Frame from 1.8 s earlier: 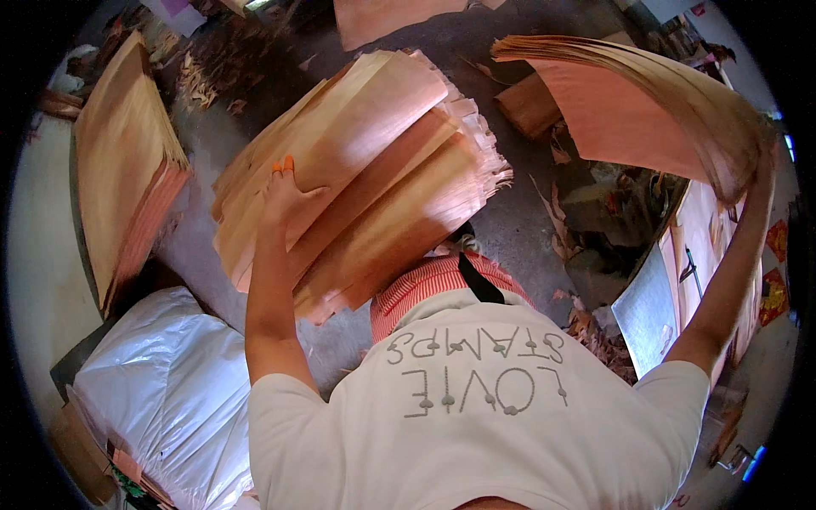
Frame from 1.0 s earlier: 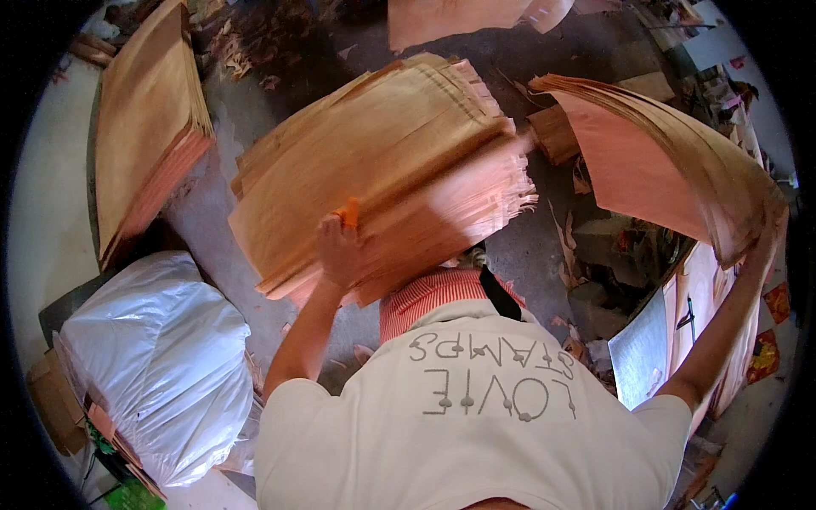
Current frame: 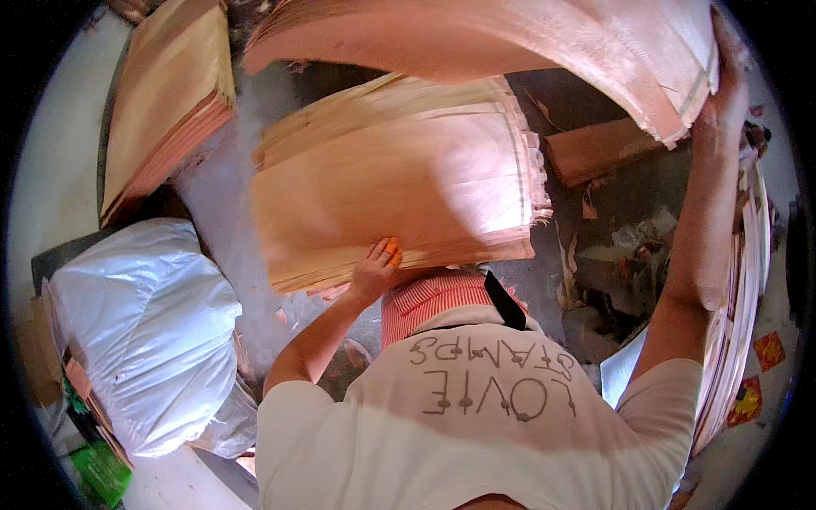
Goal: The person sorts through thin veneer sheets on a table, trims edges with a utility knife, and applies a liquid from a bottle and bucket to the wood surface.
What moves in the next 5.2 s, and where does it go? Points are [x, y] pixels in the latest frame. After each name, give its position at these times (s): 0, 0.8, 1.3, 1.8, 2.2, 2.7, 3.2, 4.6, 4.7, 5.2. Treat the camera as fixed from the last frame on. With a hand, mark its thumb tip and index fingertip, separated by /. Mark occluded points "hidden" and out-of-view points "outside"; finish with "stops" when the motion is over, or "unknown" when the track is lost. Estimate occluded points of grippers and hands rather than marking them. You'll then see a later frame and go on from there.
thick bundle of veneer sheets: [510, 32] [400, 172] [410, 174] [419, 168] [419, 168] [419, 168] [419, 168] hidden hidden hidden
black utility knife: [679, 353] [679, 353] [679, 353] [679, 353] [679, 353] [679, 353] [679, 353] [603, 417] [581, 427] [607, 420]
large pinkish veneer sheet: [684, 369] [684, 369] [684, 369] [684, 369] [684, 369] [684, 369] [684, 369] [691, 346] [690, 346] [686, 338]
left hand: [400, 268]/[399, 252] [330, 217]/[340, 212] [348, 226]/[363, 224] [390, 295]/[395, 304] [453, 286]/[449, 279] [527, 307]/[523, 295] [620, 294]/[616, 288] [663, 321]/[663, 319] stops

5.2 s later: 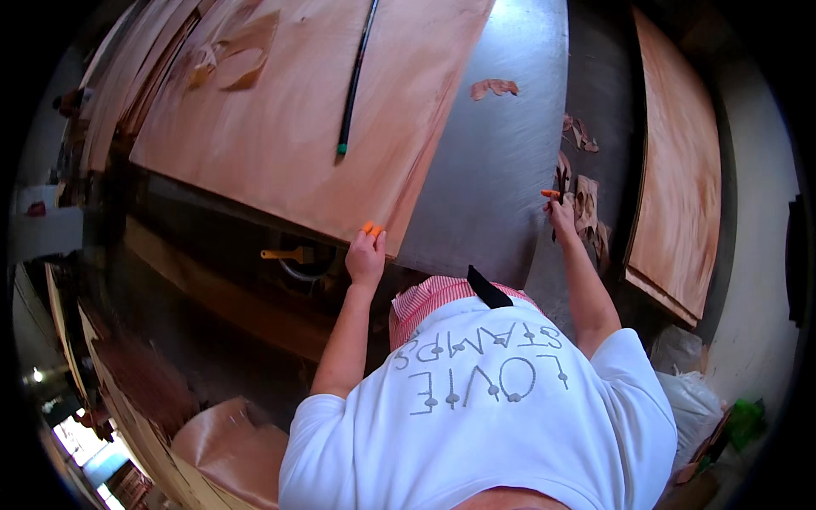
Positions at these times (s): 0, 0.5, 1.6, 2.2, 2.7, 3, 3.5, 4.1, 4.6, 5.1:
black utility knife: [560, 194] [498, 185] [459, 194] [460, 192] [386, 158] [396, 153] [403, 151] [488, 227] [656, 232] [664, 138]
clear plastic bottle with blue label: hidden hidden hidden hidden [260, 229] [265, 236] [278, 253] [317, 296] [663, 211] [651, 99]
large pinkish veneer sheet: [319, 115] [334, 126] [322, 123] [335, 128] [267, 41] stops
left hand: [384, 236]/[377, 233] [377, 231]/[373, 233] [384, 169]/[366, 155] [324, 229]/[326, 226] [258, 236]/[253, 235] [273, 219]/[273, 214] [255, 249]/[254, 242] [272, 335]/[232, 331] [692, 217]/[686, 174] [665, 133]/[655, 111]
right hand: [553, 195]/[546, 194] [491, 185]/[482, 187] [450, 197]/[440, 198] [455, 194]/[445, 193] [400, 153]/[397, 154] [412, 154]/[412, 158] [401, 161]/[398, 166] [489, 242]/[476, 239] [654, 222]/[638, 215] [657, 145]/[649, 130]

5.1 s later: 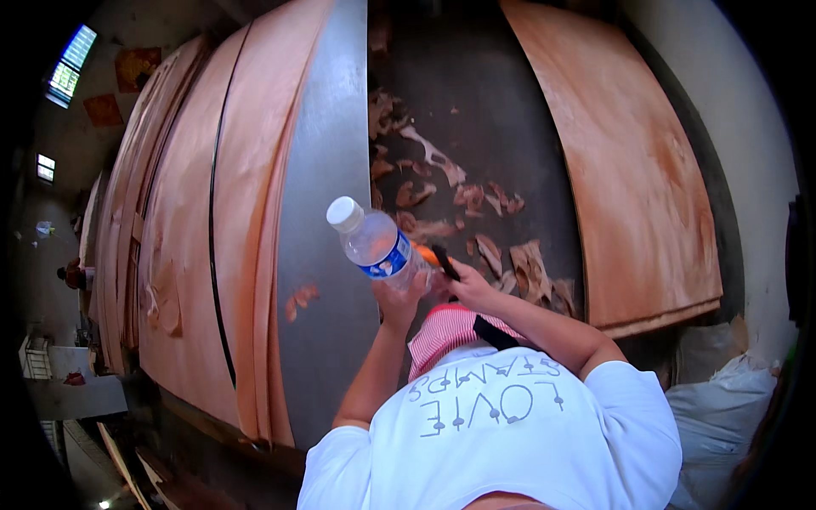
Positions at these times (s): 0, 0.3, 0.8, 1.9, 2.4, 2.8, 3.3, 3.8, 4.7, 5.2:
black utility knife: [446, 265] [467, 206] [441, 97] [423, 82] [434, 84] [439, 91] stops
clear plastic bottle with blue label: [379, 247] [277, 171] hidden hidden hidden hidden hidden hidden hidden hidden
left hand: [423, 276]/[400, 253] [313, 188]/[285, 168] unknown
right hand: [441, 282]/[426, 266] [461, 214]/[451, 210] [447, 105]/[438, 106] [426, 86]/[423, 90] [436, 89]/[434, 93] [443, 95]/[440, 99] stops

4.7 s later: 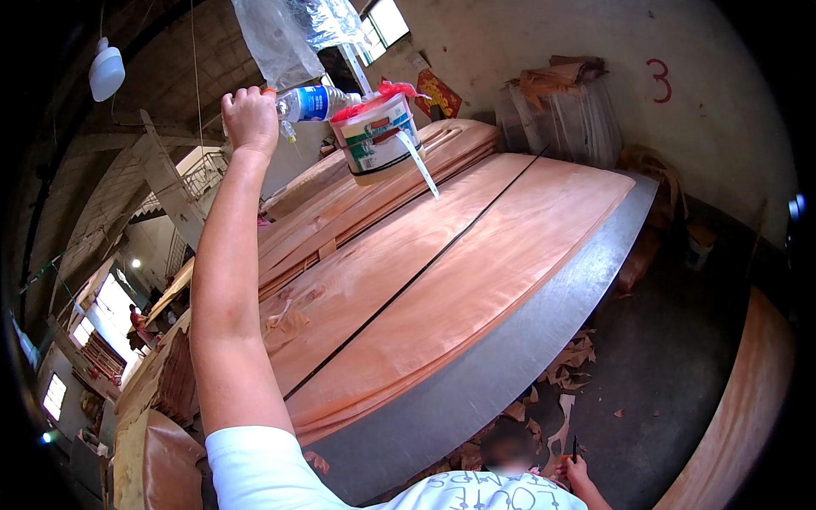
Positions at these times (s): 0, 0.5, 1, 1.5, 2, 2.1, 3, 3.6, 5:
clear plastic bottle with blue label: [310, 103] [310, 102] [309, 103] [309, 102] [309, 102] [308, 102] [309, 102] [309, 103] [365, 381]
left hand: [266, 98]/[268, 99] [266, 98]/[267, 99] [267, 97]/[267, 99] [267, 96]/[267, 98] [263, 97]/[265, 98] [262, 97]/[264, 98] [264, 97]/[265, 100] [263, 98]/[265, 100] [368, 386]/[382, 384]

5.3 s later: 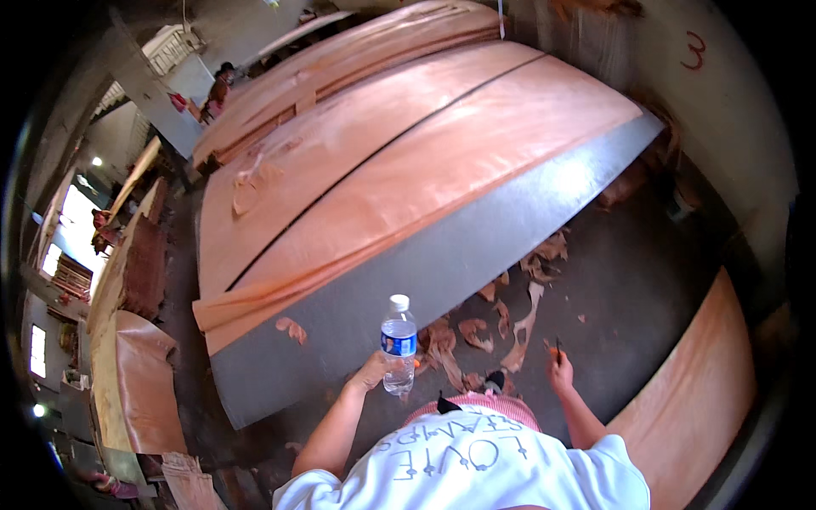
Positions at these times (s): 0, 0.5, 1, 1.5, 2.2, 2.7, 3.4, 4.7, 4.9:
black utility knife: [558, 353] [387, 388] [322, 374] [253, 317] [229, 267] [229, 269] [227, 270] [238, 299] [244, 309]
clear plastic bottle with blue label: [399, 344] [319, 428] [259, 427] [194, 407] [183, 336] [214, 296] [248, 295] hidden hidden
large pinkish veneer sheet: [383, 163] [383, 163] [383, 163] [383, 163] [383, 163] [383, 163] [383, 163] [213, 272] [215, 274]
left hand: [404, 360]/[413, 355] [324, 444]/[327, 434] [250, 434]/[266, 423] [197, 406]/[199, 402] [188, 336]/[182, 336] [218, 299]/[213, 295] [246, 302]/[246, 291] [199, 331]/[201, 321] [204, 342]/[205, 333]
right hand: [557, 356]/[556, 352] [396, 385]/[384, 372] [324, 377]/[321, 376] [253, 318]/[253, 318] [231, 267]/[225, 260] [232, 270]/[225, 263] [230, 271]/[227, 263] [236, 301]/[240, 294] [242, 311]/[247, 307]

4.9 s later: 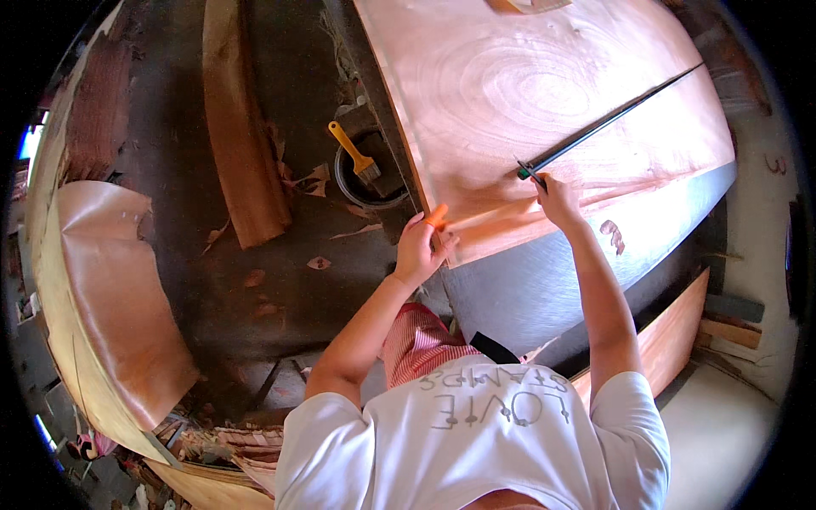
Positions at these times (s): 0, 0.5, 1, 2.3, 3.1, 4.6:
black utility knife: [532, 175] [526, 156] [589, 238] [600, 311] [778, 232] [667, 255]
long black rod with green tip: [615, 117] [615, 129] [637, 188] [669, 176] [546, 32] [546, 32]
large pinkish veneer sheet: [548, 108] [541, 128] [540, 144] [641, 195] [736, 189] [646, 172]
left hand: [451, 238]/[442, 214] [453, 235]/[444, 237] [462, 233]/[455, 230] [517, 258]/[506, 250] [631, 273]/[632, 258] [600, 278]/[599, 268]
right hand: [538, 181]/[537, 173] [529, 165]/[530, 164] [582, 233]/[576, 230] [601, 319]/[594, 310] [776, 226]/[775, 221] [664, 246]/[661, 245]

